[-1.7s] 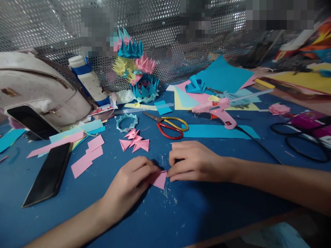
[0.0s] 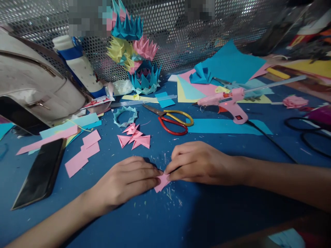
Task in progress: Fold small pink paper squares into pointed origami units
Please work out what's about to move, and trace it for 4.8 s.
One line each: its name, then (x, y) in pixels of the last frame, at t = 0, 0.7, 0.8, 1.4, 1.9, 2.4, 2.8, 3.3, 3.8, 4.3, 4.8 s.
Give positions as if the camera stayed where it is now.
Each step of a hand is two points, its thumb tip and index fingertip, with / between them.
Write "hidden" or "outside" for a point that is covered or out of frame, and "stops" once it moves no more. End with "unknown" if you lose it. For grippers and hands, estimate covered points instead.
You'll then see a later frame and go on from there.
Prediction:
left hand: (148, 184)/(164, 184) (144, 182)/(160, 183) (144, 182)/(160, 183) (144, 180)/(158, 182) (144, 181)/(157, 184) (151, 188)/(160, 182) (151, 187)/(158, 183) (151, 185)/(155, 184) stops
right hand: (177, 179)/(168, 181) (182, 182)/(168, 183) (182, 183)/(168, 184) (183, 184)/(168, 184) (189, 187)/(169, 186) (183, 184)/(170, 186) (177, 197)/(168, 188) (177, 197)/(169, 188) (181, 196)/(170, 186) (176, 180)/(167, 179) (177, 182)/(167, 181)

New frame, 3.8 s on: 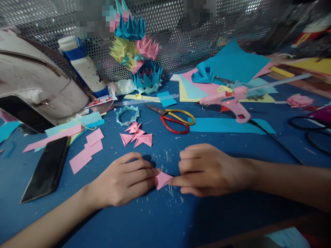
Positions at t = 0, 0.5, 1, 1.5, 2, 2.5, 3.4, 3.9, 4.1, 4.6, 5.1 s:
left hand: (152, 184)/(156, 182) (153, 183)/(157, 182) (151, 182)/(157, 181) (148, 181)/(159, 180) (148, 180)/(159, 181) (148, 176)/(157, 180) (154, 184)/(162, 181) (152, 184)/(164, 181) stops
right hand: (183, 193)/(172, 184) (178, 177)/(169, 177) (179, 179)/(170, 179) (183, 180)/(166, 179) (189, 181)/(169, 182) (183, 181)/(172, 182) (182, 181)/(169, 179) (183, 182)/(173, 179) stops

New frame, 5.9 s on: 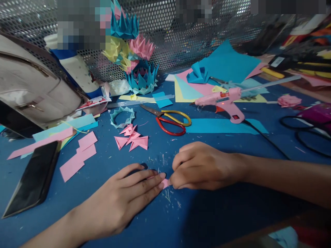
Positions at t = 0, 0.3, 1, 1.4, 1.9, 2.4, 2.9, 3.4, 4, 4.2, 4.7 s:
small pink origami paper: (163, 182) (163, 181) (157, 181) (155, 180) (155, 183) (157, 185) (161, 180) (164, 182) (163, 180) (164, 178) (168, 183)
left hand: (145, 203)/(166, 186) (144, 202)/(165, 188) (158, 227)/(167, 200) (155, 230)/(166, 199) (155, 229)/(168, 200) (157, 197)/(157, 180) (152, 186)/(161, 177) (151, 196)/(168, 186) (151, 199)/(168, 188) (153, 198)/(170, 186) (158, 213)/(169, 192)
right hand: (181, 187)/(175, 186) (182, 186)/(174, 186) (184, 188)/(175, 189) (170, 180)/(156, 178) (152, 173)/(142, 172) (158, 200)/(164, 176) (163, 173)/(172, 177) (169, 171)/(153, 170) (166, 175)/(167, 179) (169, 175)/(170, 179) (175, 191)/(175, 188)

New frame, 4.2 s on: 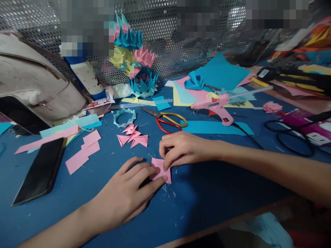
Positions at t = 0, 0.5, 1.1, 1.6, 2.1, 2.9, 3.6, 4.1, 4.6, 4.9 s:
small pink origami paper: (162, 171) (165, 174) (165, 175) stops
left hand: (152, 187)/(167, 178) (156, 199)/(166, 183) (160, 209)/(171, 185) (160, 211)/(174, 189) (160, 208)/(172, 184) (158, 207)/(170, 184) (159, 214)/(175, 192) (157, 210)/(173, 183) (159, 219)/(169, 184) outside/(169, 183)
right hand: (167, 167)/(167, 171) (171, 181)/(171, 179) (171, 179)/(169, 175) (164, 176)/(167, 172) (160, 173)/(165, 169) stops

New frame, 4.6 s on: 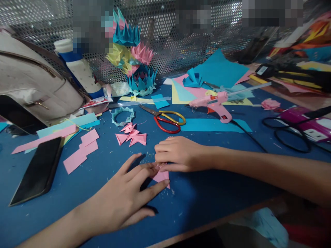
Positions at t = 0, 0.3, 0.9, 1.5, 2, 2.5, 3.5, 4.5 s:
left hand: (157, 216)/(167, 182) (155, 246)/(167, 181) outside/(170, 185) outside/(171, 186) outside/(171, 186) outside/(171, 185) outside/(171, 184) (157, 247)/(171, 183)
right hand: (159, 170)/(161, 166) (159, 170)/(161, 166) (161, 171)/(162, 166) (163, 170)/(163, 168) (159, 170)/(161, 167) (159, 170)/(160, 166) (159, 169)/(161, 164) (175, 164)/(175, 164)

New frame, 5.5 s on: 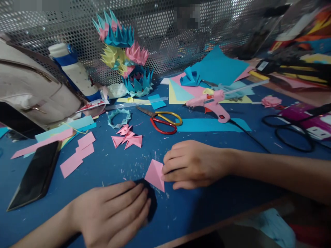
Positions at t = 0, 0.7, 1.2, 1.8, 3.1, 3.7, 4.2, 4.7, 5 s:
small pink origami paper: (156, 175) (156, 174) (158, 173) (158, 172) (157, 171) (157, 170) stops
left hand: (144, 220)/(151, 205) (132, 224)/(152, 201) (139, 231)/(158, 200) (146, 227)/(164, 198) (140, 235)/(157, 194) (142, 238)/(158, 189) (144, 225)/(160, 188) (143, 219)/(160, 188) (138, 240)/(160, 188)
right hand: (172, 188)/(164, 181) (173, 187)/(164, 181) (173, 189)/(164, 182) (173, 190)/(169, 183) (170, 190)/(160, 180) (171, 181)/(163, 173) stops

